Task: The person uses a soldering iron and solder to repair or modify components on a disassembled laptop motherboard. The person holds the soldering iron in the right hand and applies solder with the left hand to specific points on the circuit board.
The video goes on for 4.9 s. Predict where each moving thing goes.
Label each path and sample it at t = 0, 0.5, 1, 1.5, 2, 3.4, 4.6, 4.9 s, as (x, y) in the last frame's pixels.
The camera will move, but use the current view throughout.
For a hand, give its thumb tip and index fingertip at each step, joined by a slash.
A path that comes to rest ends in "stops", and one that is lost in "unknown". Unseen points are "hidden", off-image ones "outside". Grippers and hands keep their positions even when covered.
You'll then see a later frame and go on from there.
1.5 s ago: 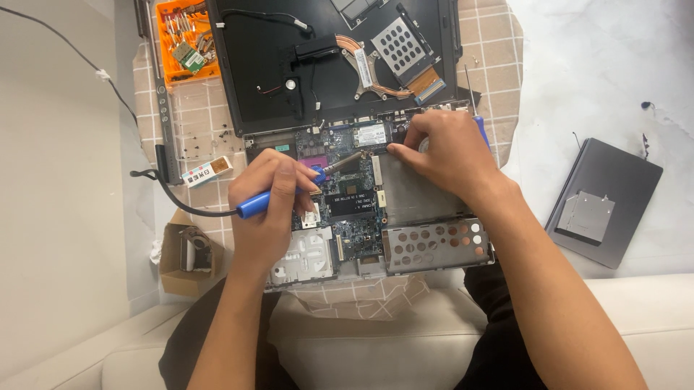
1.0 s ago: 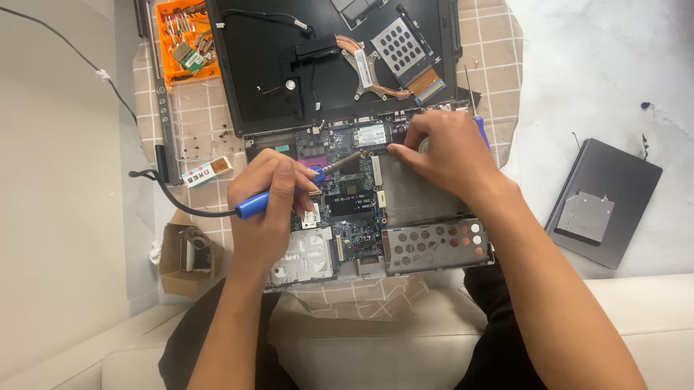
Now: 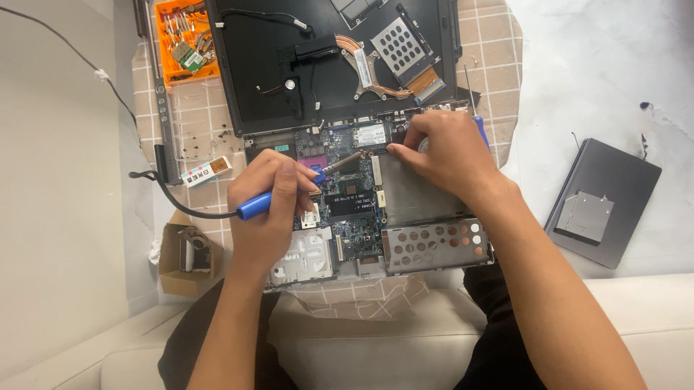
blue-handled soldering iron: (303, 182) (304, 182) (306, 182) (307, 181) (306, 181) (306, 181) (117, 207) (118, 207)
left hand: (288, 160)/(312, 192) (288, 160)/(315, 194) (291, 158)/(317, 192) (290, 156)/(317, 190) (289, 158)/(317, 189) (290, 156)/(316, 190) (34, 184)/(119, 211) (43, 181)/(124, 212)
right hand: (395, 146)/(406, 146) (395, 147)/(405, 146) (394, 147)/(405, 146) (394, 146)/(405, 146) (395, 146)/(406, 146) (394, 147)/(405, 147) (390, 154)/(410, 159) (390, 154)/(410, 159)

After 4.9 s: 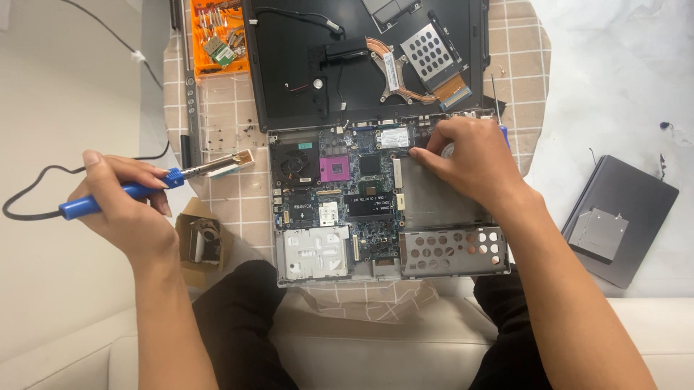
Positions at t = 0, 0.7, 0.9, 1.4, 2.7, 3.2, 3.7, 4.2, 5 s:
blue-handled soldering iron: (155, 185) (158, 184) (158, 184) (158, 184) (318, 159) (328, 160) stops
left hand: (90, 154)/(159, 190) (95, 151)/(164, 186) (96, 152)/(165, 187) (98, 154)/(161, 186) (285, 128)/(316, 156) (303, 130)/(329, 159) (307, 128)/(335, 159) (309, 128)/(337, 159) (305, 131)/(333, 161)

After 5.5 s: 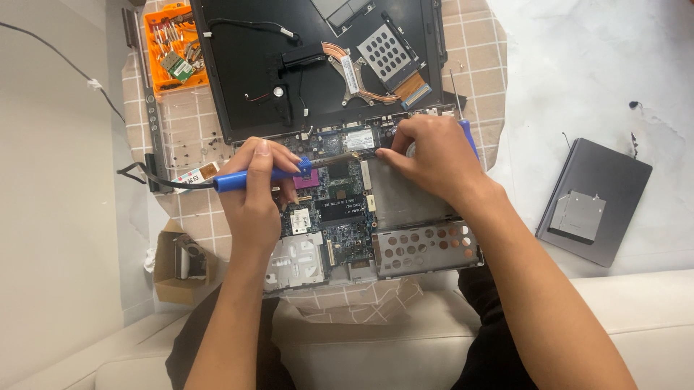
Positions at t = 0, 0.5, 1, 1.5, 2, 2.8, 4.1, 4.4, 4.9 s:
left hand: (263, 143)/(296, 170) (265, 143)/(297, 172) (265, 143)/(296, 172) (264, 142)/(298, 173) (266, 143)/(301, 175) (267, 141)/(302, 174) (271, 148)/(303, 179) (261, 152)/(296, 182) (273, 153)/(303, 182)

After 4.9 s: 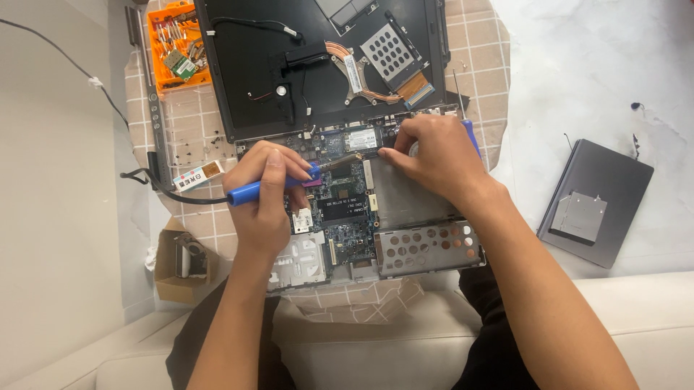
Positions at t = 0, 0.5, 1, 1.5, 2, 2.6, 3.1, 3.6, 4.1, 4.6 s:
blue-handled soldering iron: (297, 177) (106, 207) (115, 209) (124, 204) (125, 203) (238, 195) (286, 184) (290, 181) stops
left hand: (276, 152)/(305, 181) outside/(86, 219) (30, 185)/(124, 206) (51, 178)/(137, 202) (55, 178)/(137, 200) (181, 173)/(233, 201) (243, 163)/(289, 186) (250, 158)/(294, 183) (254, 156)/(298, 182) (256, 158)/(297, 182)

